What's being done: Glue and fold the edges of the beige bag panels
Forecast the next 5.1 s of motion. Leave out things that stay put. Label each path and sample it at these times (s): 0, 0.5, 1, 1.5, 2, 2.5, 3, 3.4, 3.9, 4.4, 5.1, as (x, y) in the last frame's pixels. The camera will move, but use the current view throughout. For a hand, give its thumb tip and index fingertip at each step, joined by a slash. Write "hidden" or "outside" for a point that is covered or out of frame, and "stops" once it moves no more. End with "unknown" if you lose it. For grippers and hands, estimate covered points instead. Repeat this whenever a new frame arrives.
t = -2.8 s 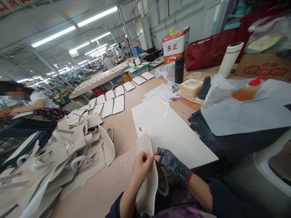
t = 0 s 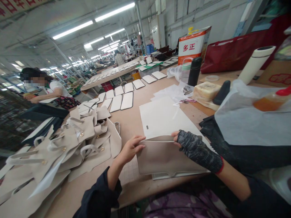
beige bag panel with handle: (161, 156) (166, 157) (167, 159) (167, 159) (170, 157) (171, 157) (171, 160) (174, 153) (160, 136) (166, 147) (172, 152)
left hand: (145, 146)/(147, 139) (148, 148)/(151, 148) (156, 147)/(158, 150) (164, 145)/(165, 148) (163, 146)/(163, 148) (171, 144)/(174, 145) (169, 147)/(167, 152) (169, 145)/(173, 142) (154, 138)/(154, 137) (159, 143)/(158, 140) (164, 148)/(162, 145)
right hand: (178, 142)/(173, 141) (177, 139)/(173, 137) (175, 138)/(170, 136) (174, 139)/(169, 133) (180, 137)/(177, 134) (180, 139)/(178, 137) (179, 142)/(179, 142) (185, 143)/(185, 144) (182, 146)/(180, 146) (183, 141)/(181, 143) (190, 132)/(185, 136)

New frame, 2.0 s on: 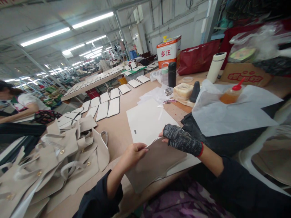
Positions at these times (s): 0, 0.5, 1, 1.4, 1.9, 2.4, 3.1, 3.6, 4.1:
beige bag panel with handle: (156, 160) (156, 160) (157, 163) (158, 155) (144, 140) (151, 150) (157, 154) (160, 156) (163, 158)
left hand: (148, 150)/(149, 152) (155, 147)/(158, 147) (154, 150)/(153, 156) (152, 148)/(155, 145) (139, 143)/(140, 142) (144, 148)/(144, 145) (148, 152)/(148, 149) (151, 156)/(150, 153) (157, 156)/(155, 154)
right hand: (163, 139)/(160, 136) (163, 140)/(161, 138) (162, 143)/(163, 143) (167, 144)/(168, 144) (163, 148)/(162, 147) (165, 142)/(164, 144) (170, 133)/(168, 136) (169, 128)/(170, 131) (170, 125)/(170, 128)

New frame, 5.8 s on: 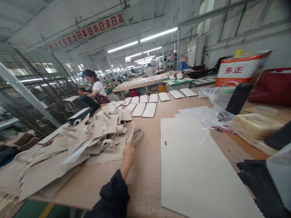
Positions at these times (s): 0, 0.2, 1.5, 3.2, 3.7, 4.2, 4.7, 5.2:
beige bag panel with handle: (131, 138) (140, 137) (195, 177) hidden hidden (168, 159) stops
glue bottle with red nozzle: outside outside outside hidden hidden (266, 199) (245, 202) (229, 192)
left hand: (133, 144)/(134, 142) (134, 139)/(134, 137) (179, 161)/(166, 147) unknown

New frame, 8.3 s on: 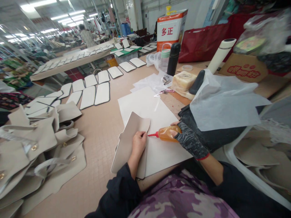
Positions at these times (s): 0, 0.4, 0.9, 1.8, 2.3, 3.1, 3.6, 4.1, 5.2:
beige bag panel with handle: (131, 144) (131, 144) (132, 143) (132, 143) (132, 142) (134, 141) (135, 145) (134, 140) (137, 127)
glue bottle with red nozzle: (169, 134) (169, 141) (170, 150) (174, 159) (181, 132) (180, 137) (180, 136) (180, 136) hidden
left hand: (145, 134)/(147, 134) (145, 134)/(147, 134) (145, 134)/(147, 133) (146, 134)/(148, 134) (146, 142)/(151, 139) (149, 146)/(151, 131) (128, 151)/(126, 136) (148, 151)/(151, 143) (126, 131)/(127, 132)
right hand: (172, 129)/(173, 126) (173, 136)/(173, 133) (173, 145)/(172, 139) (176, 152)/(174, 148) (183, 130)/(177, 131) (183, 132)/(178, 133) (185, 135)/(180, 134) (183, 132)/(177, 133) unknown

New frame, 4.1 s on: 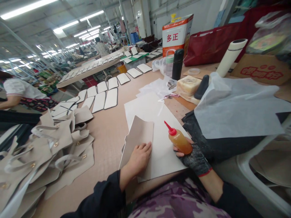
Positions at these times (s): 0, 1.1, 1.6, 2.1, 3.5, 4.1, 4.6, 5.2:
beige bag panel with handle: (138, 143) (140, 131) (149, 102) stops
beige bag panel with handle: (80, 136) (80, 136) (75, 139) (106, 138) (124, 145) (129, 151) (127, 147) (136, 145)
glue bottle with red nozzle: (181, 142) hidden hidden (183, 143) (182, 143) (179, 142) (175, 149) (173, 141)
left hand: (149, 154)/(152, 147) (128, 134)/(129, 135) (87, 138)/(91, 136) (104, 161)/(112, 152) (144, 130)/(146, 133) (134, 156)/(134, 153) (134, 152)/(135, 154) (144, 143)/(147, 143)

